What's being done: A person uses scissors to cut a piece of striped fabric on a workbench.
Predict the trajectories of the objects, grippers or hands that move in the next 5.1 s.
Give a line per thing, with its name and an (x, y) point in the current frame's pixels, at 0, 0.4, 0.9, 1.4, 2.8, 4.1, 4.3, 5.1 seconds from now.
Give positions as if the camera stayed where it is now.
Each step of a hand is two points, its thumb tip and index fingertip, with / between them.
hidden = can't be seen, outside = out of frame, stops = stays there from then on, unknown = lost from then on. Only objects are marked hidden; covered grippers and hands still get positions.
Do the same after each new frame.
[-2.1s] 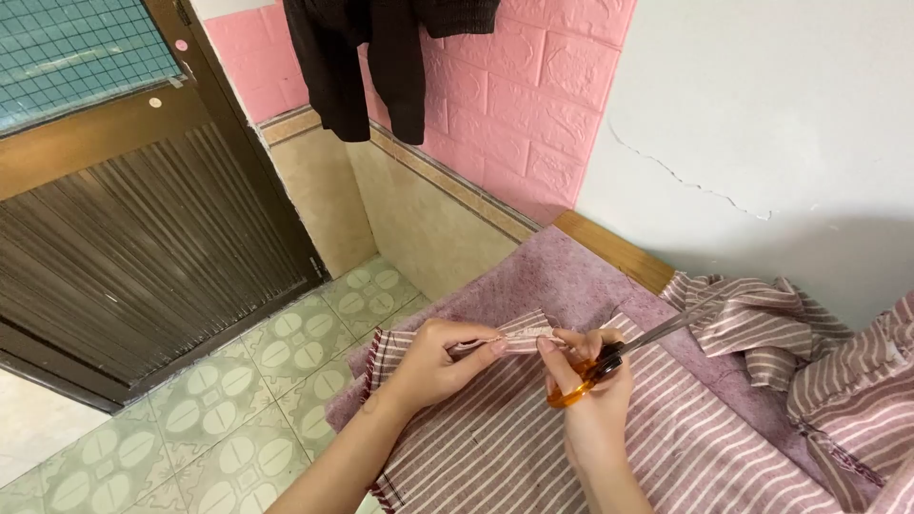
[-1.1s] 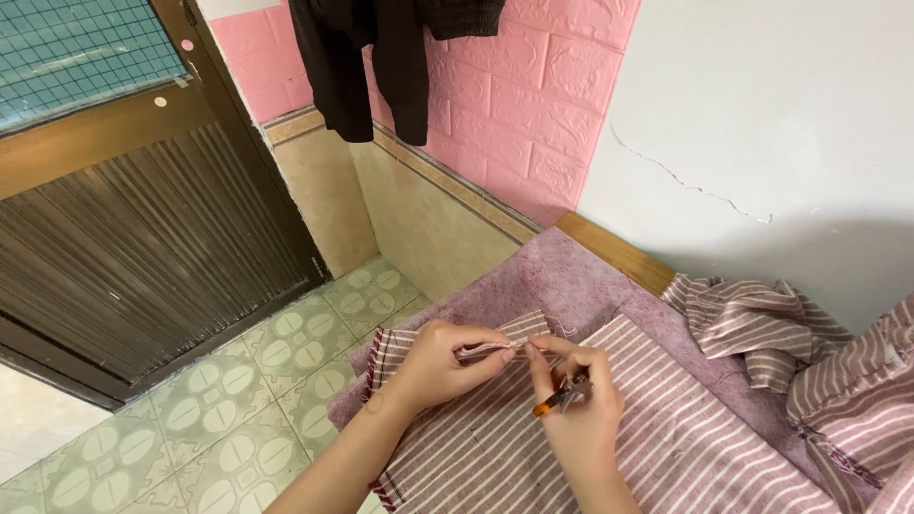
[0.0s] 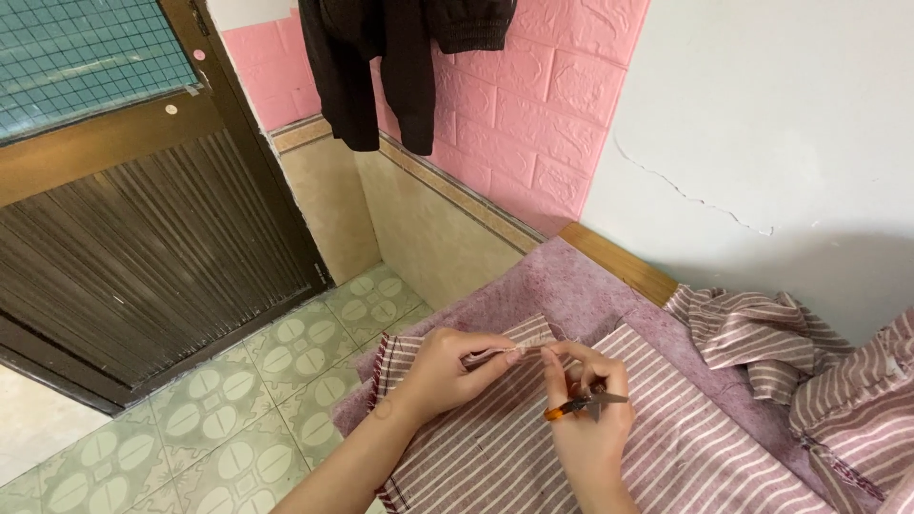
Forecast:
orange-handled scissors: (594, 400) (592, 389) (575, 384) (585, 378) (601, 356) (573, 365) (572, 366) (609, 370)
large flat piece of striped fabric: (543, 443) (537, 442) (533, 442) (537, 440) (537, 422) (523, 430) (523, 430) (535, 429)
left hand: (516, 359)/(521, 355) (490, 325)/(496, 319) (510, 349)/(515, 346) (517, 356)/(520, 350) (521, 354)/(522, 363) (511, 349)/(516, 340) (510, 351)/(515, 340) (515, 354)/(521, 350)
right hand: (551, 361)/(580, 387) (545, 360)/(576, 380) (517, 370)/(558, 379) (540, 358)/(575, 378) (536, 351)/(575, 363) (508, 369)/(552, 374) (508, 370)/(552, 377) (550, 355)/(589, 374)

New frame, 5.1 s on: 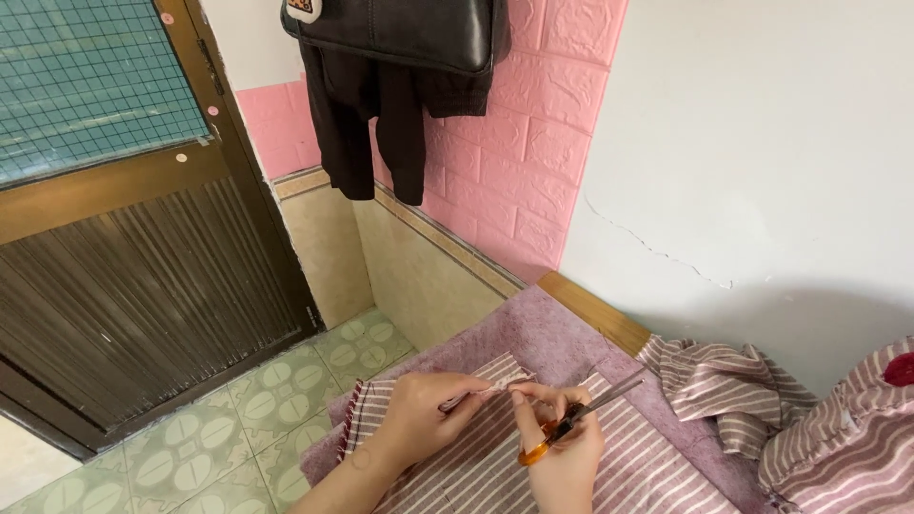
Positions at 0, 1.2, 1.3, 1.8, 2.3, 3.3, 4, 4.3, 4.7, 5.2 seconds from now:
orange-handled scissors: (577, 414) (575, 415) (575, 414) (570, 417) (564, 416) (590, 410) (701, 419) (690, 416) (675, 417) (653, 405)
large flat piece of striped fabric: (503, 474) (501, 476) (502, 475) (501, 478) (502, 479) (511, 474) (532, 469) (534, 470) (529, 476) (517, 471)
left hand: (486, 396)/(492, 392) (492, 401)/(491, 387) (482, 397)/(492, 381) (484, 395)/(499, 388) (481, 396)/(501, 387) (478, 392)/(491, 397) (481, 390)/(492, 392) (473, 370)/(488, 365) (461, 352)/(432, 392) (448, 296)/(428, 324)
right hand: (521, 398)/(557, 418) (515, 400)/(548, 420) (516, 403)/(548, 418) (514, 401)/(543, 418) (514, 400)/(542, 423) (536, 395)/(567, 413) (630, 378)/(666, 412) (640, 377)/(673, 414) (639, 383)/(668, 406) (599, 379)/(623, 396)

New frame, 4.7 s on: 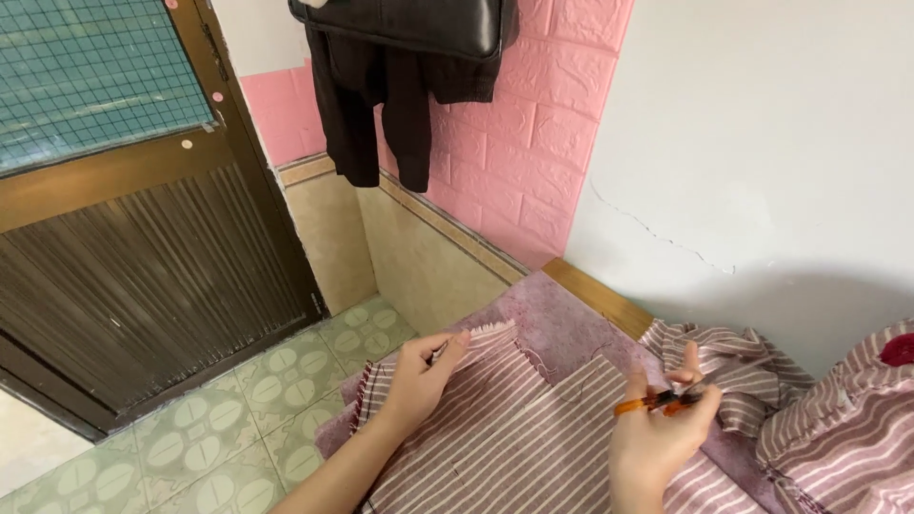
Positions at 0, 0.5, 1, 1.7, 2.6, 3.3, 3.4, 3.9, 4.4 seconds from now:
orange-handled scissors: (677, 398) (655, 387) (646, 386) (630, 382) (617, 379) (609, 374) (606, 376) (604, 375) (723, 417)
left hand: (469, 336)/(441, 374) (455, 282)/(436, 310) (396, 341)/(393, 343) (369, 371)/(378, 369) (304, 386)/(317, 372) (403, 409)/(404, 400) (404, 406)/(402, 400) (389, 375)/(389, 373) (574, 318)/(563, 319)
right hand: (643, 366)/(671, 389) (603, 363)/(627, 379) (591, 366)/(614, 378) (579, 368)/(599, 379) (563, 368)/(593, 362) (557, 372)/(583, 364) (557, 372)/(584, 365) (555, 374)/(578, 366) (674, 371)/(693, 394)

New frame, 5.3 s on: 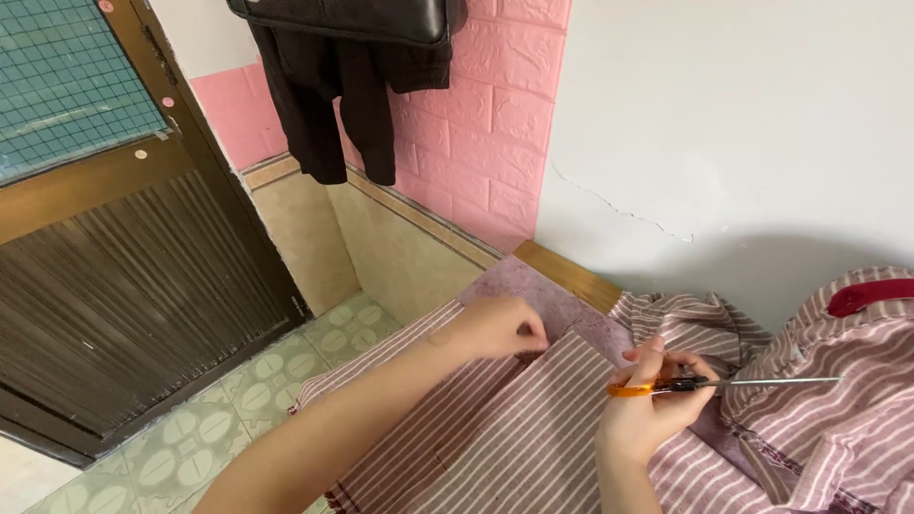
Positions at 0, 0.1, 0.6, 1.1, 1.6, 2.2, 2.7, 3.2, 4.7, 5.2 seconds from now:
orange-handled scissors: (707, 383) (707, 381) (704, 379) (703, 378) (703, 377) (696, 373) (687, 370) (691, 372) (652, 367) (790, 265)
large flat piece of striped fabric: (511, 435) (511, 435) (511, 435) (511, 435) (511, 435) (511, 435) (511, 435) (511, 434) (527, 451) (527, 451)
left hand: (549, 344)/(543, 349) (552, 318)/(545, 324) (546, 329)/(548, 312) (522, 333)/(513, 334) (513, 296)/(510, 297) (492, 294)/(503, 287) (458, 342)/(457, 327) (467, 313)/(465, 321) (534, 480)/(537, 422) (521, 472)/(513, 409)
right hand: (662, 343)/(672, 360) (663, 343)/(673, 360) (660, 341)/(671, 360) (656, 339)/(664, 359) (657, 341)/(665, 359) (647, 338)/(660, 356) (637, 338)/(654, 353) (641, 339)/(660, 356) (609, 341)/(640, 344) (693, 301)/(753, 245)

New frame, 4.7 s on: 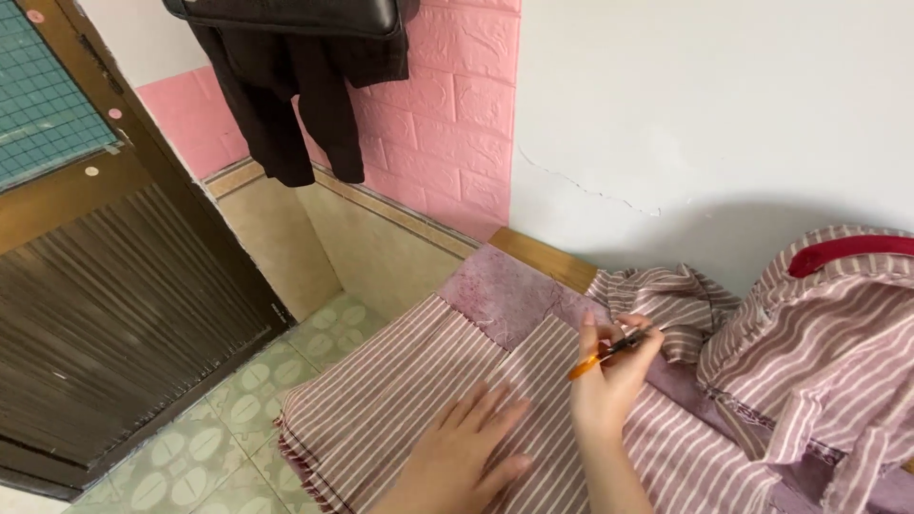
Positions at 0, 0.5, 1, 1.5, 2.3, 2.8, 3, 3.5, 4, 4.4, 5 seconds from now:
orange-handled scissors: (631, 340) (750, 231) (717, 443) (717, 483) (712, 471) (706, 479) (703, 482) (681, 498) (686, 498) (685, 499) (670, 498)
left hand: (527, 461)/(526, 405) (514, 455)/(502, 394) (567, 408)/(566, 389) (622, 402)/(626, 399) (612, 442)/(614, 432) (607, 441)/(618, 433) (610, 442)/(615, 436) (612, 437)/(621, 432) (615, 442)/(613, 435) (617, 437)/(614, 433) (576, 322)/(574, 307)
right hand: (589, 319)/(619, 319) (663, 274)/(715, 215) (717, 510)/(737, 448) outside/(761, 489) outside/(753, 473) outside/(741, 487) (782, 510)/(761, 463) outside/(737, 467) outside/(713, 479) outside/(709, 489) outside/(706, 488)

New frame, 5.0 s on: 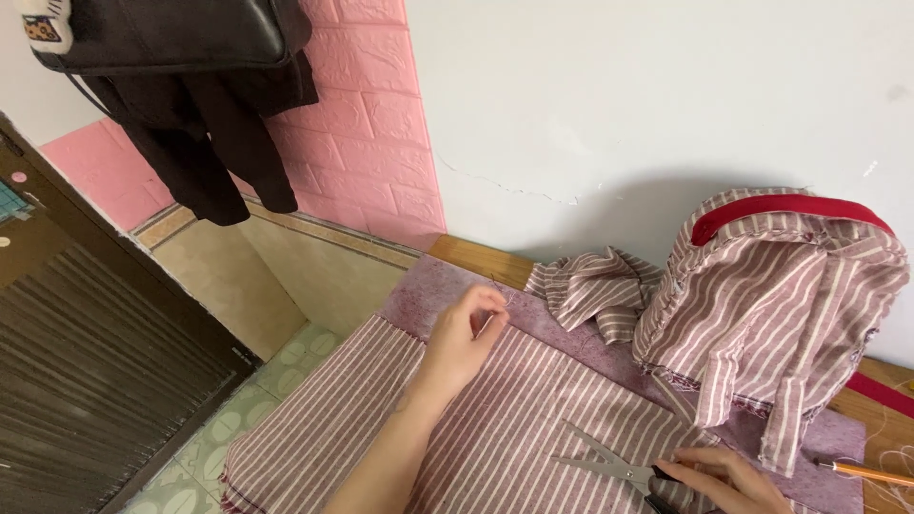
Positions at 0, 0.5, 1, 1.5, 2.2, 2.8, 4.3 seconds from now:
orange-handled scissors: (631, 474) (632, 466) (628, 484) (625, 495) (627, 487) (669, 436) (701, 453)
left hand: (506, 321)/(504, 306) (503, 319)/(508, 292) (545, 418)/(556, 408) (533, 460)/(542, 436) (542, 442)/(541, 435) (535, 369)/(530, 363) (597, 376)/(593, 371)
right hand: (688, 499)/(662, 459) (681, 512)/(659, 459) (691, 504)/(655, 476) outside/(646, 480) (690, 503)/(651, 476) (703, 483)/(690, 429) (714, 487)/(710, 459)

